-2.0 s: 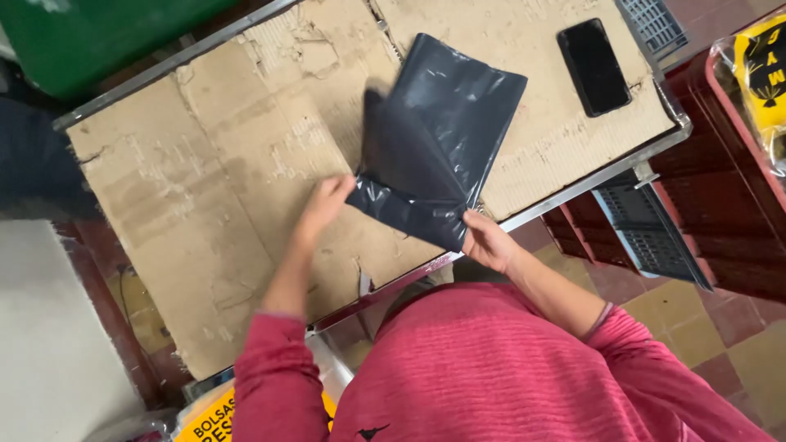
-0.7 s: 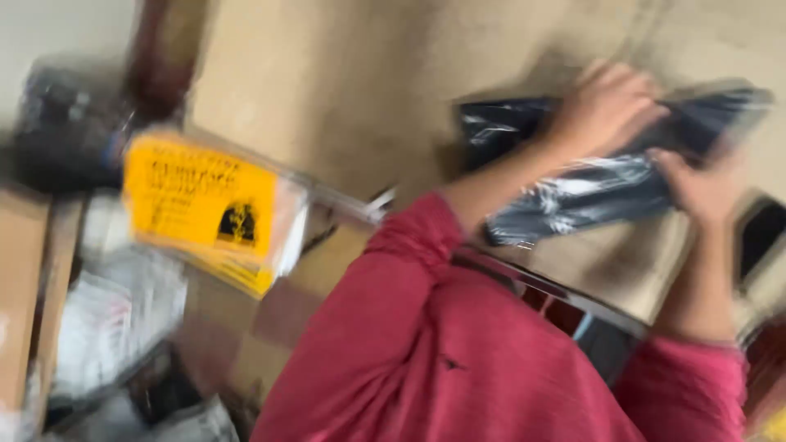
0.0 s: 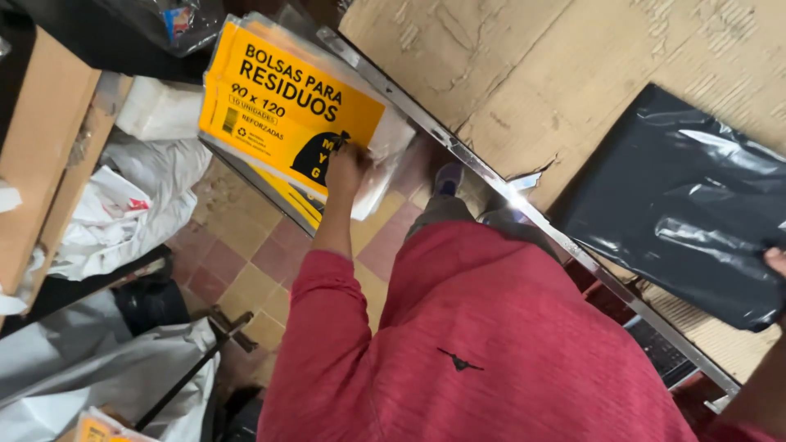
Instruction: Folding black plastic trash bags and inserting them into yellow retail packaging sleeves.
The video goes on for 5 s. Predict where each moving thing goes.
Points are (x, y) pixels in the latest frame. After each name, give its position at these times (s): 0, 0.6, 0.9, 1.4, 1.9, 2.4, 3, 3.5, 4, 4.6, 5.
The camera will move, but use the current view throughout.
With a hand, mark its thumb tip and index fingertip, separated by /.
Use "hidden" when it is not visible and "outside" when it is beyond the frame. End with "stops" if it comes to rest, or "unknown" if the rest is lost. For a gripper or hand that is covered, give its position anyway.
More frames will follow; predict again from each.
black plastic trash bag bundle: (682, 203) (676, 224) (646, 243) (641, 232) (607, 164) (590, 163) (564, 217) outside hidden hidden hidden
yellow printed packaging sleeve: (298, 110) (323, 3) outside outside outside outside (600, 136) outside outside outside outside
left hand: (373, 164)/(361, 153) (359, 16)/(363, 16) (633, 46)/(639, 34) (634, 85)/(648, 71) (547, 44)/(545, 38) (549, 83)/(540, 88) (460, 200)/(470, 190) (610, 291)/(619, 296) (781, 134)/(758, 143) outside outside
right hand: (782, 258)/(770, 256) (724, 287)/(723, 277) (705, 301)/(703, 289) (696, 295)/(698, 282) (577, 275)/(557, 267) (713, 129)/(715, 130) (619, 295)/(627, 288) outside outside (691, 297)/(718, 292) (693, 292)/(714, 290)

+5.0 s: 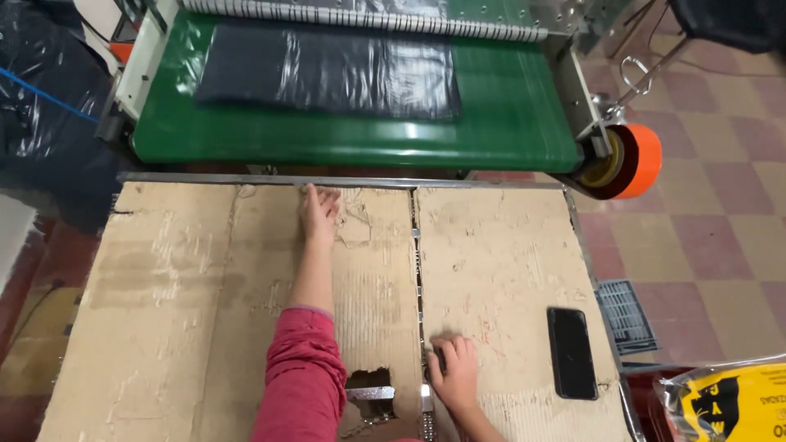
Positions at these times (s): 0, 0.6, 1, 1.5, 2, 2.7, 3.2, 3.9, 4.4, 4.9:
black plastic trash bag bundle: (329, 68) (327, 195) (287, 421) (339, 308) (341, 287) (350, 280) (353, 265) (341, 328) (302, 360) (321, 374)
left hand: (308, 185)/(323, 187) (250, 302)/(263, 293) (154, 396)/(149, 385) (224, 268)/(186, 218) outside (347, 258)/(333, 229) (171, 228)/(236, 230) (196, 253)/(192, 244) outside (340, 368)/(323, 329)
right hand: (431, 353)/(435, 341) (454, 328)/(463, 311) outside (494, 291)/(492, 288) (513, 384)/(526, 386) (455, 175)/(477, 165) (471, 203)/(471, 189) (460, 225)/(457, 220) (502, 402)/(503, 388) (353, 361)/(372, 319)

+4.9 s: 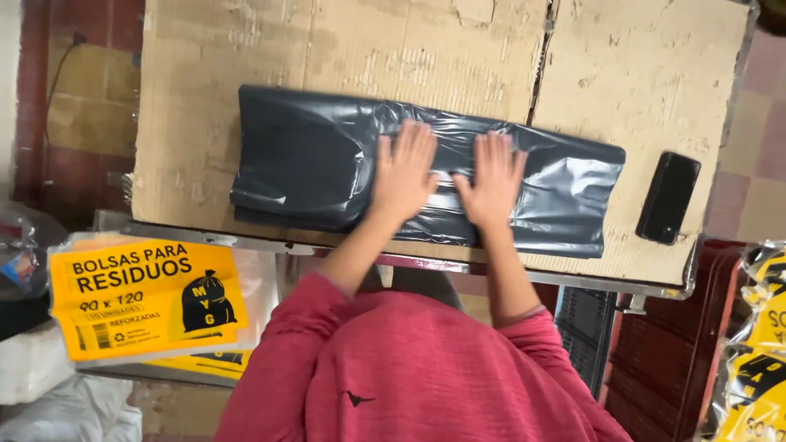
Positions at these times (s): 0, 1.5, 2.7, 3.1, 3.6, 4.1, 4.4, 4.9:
black plastic trash bag bundle: (427, 174) (537, 201) (483, 172) (489, 193) (474, 223) (487, 259) (481, 258) (479, 236)
yellow printed packaging sleeve: (154, 298) (154, 298) (151, 336) (155, 309) (164, 103) (339, 78) (337, 85) (336, 76)
left hand: (438, 175)/(430, 130) (462, 158)/(448, 157) (251, 320)/(230, 308) (209, 306)/(214, 303) (298, 140)/(297, 135) (384, 167)/(382, 161) (381, 180)/(385, 162) (378, 157)/(377, 152)
right hand: (453, 171)/(483, 133) (484, 286)/(481, 291) (538, 183)/(540, 171) (542, 214)/(539, 205) (532, 250)/(533, 236) (551, 280)/(550, 259) (545, 271)/(543, 250) (547, 242)/(543, 226)

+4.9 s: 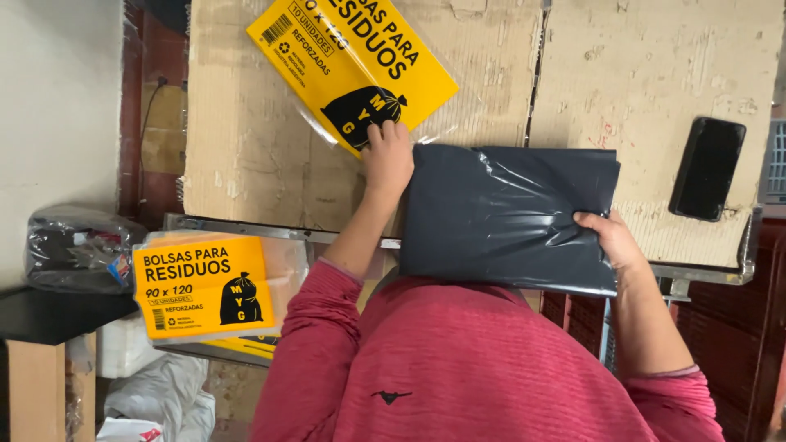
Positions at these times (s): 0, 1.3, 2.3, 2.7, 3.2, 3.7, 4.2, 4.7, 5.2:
black plastic trash bag bundle: (507, 217) (442, 195) (459, 235) hidden hidden hidden hidden hidden hidden
yellow printed packaging sleeve: (354, 68) (365, 10) (457, 189) (548, 273) outside outside outside hidden hidden
black plastic trash bag bundle: hidden hidden outside outside outside outside outside (453, 130) (464, 45)
left hand: (400, 143)/(398, 139) (339, 129)/(334, 125) (395, 247)/(388, 246) (437, 187)/(442, 190) outside outside (368, 152)/(358, 133) (211, 52)/(198, 60) (277, 97)/(249, 93)
right hand: (580, 217)/(575, 202) (416, 211)/(411, 191) (522, 269)/(535, 261) (563, 301)/(581, 298) outside unknown

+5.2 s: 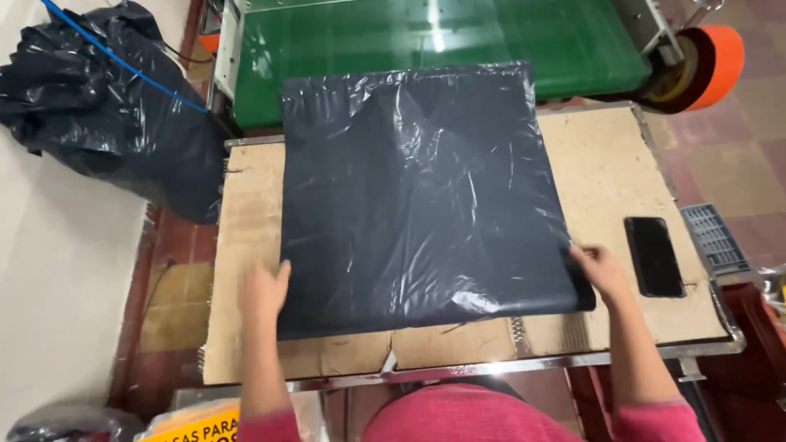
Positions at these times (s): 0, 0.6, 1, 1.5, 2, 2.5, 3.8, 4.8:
black plastic trash bag bundle: (420, 203) (421, 241) (414, 226) (435, 207) (435, 246) (438, 222) (445, 275) (507, 256)
left hand: (288, 259)/(266, 261) (301, 310)/(278, 310) (438, 193)/(427, 165) (323, 148)/(353, 154) (289, 198)/(283, 196) (315, 174)/(311, 162) (355, 343)/(342, 297) (430, 248)/(421, 252)
right hand: (570, 246)/(579, 249) (580, 289)/(594, 290) (526, 130)/(545, 128) (530, 125)/(529, 118) (566, 180)/(553, 178) (542, 141)/(543, 134) (521, 279)/(536, 249) (493, 332)/(488, 327)

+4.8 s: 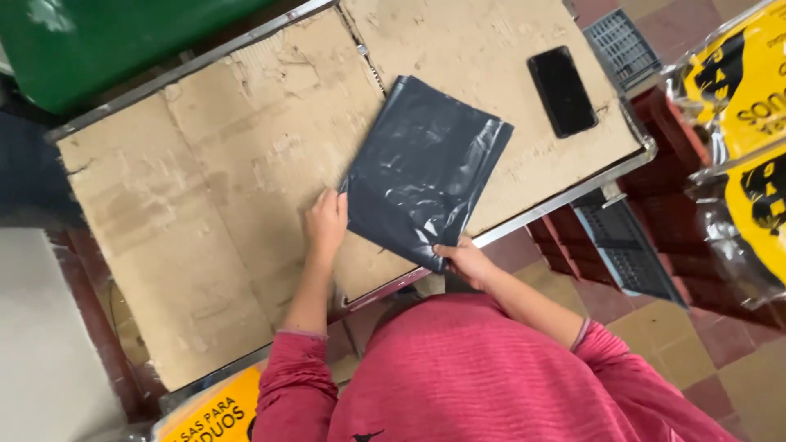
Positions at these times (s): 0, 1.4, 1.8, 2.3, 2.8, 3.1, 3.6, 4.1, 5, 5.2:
black plastic trash bag bundle: (424, 169) (429, 182) (435, 179) (413, 217) (420, 239) (406, 245) (367, 228) (317, 273) (334, 238) (369, 257)
yellow printed packaging sleeve: (215, 415) outside outside (155, 344) (227, 211) (230, 218) (219, 219) (231, 159) (263, 166) (314, 186)
left hand: (343, 193)/(337, 200) (294, 426)/(292, 425) outside (206, 279)/(206, 275) (290, 236)/(290, 238) (289, 242)/(278, 238) (268, 284)/(259, 285) (239, 253)/(227, 248) (283, 278)/(279, 282) (322, 308)/(318, 311)
right hand: (436, 246)/(430, 243) (466, 148)/(465, 152) (482, 146)/(481, 151) (455, 196)/(449, 186) (464, 218)/(459, 203) (446, 221)/(440, 210) (422, 226)/(415, 231) (297, 265)/(279, 255) (378, 194)/(376, 188) (424, 228)/(425, 224)

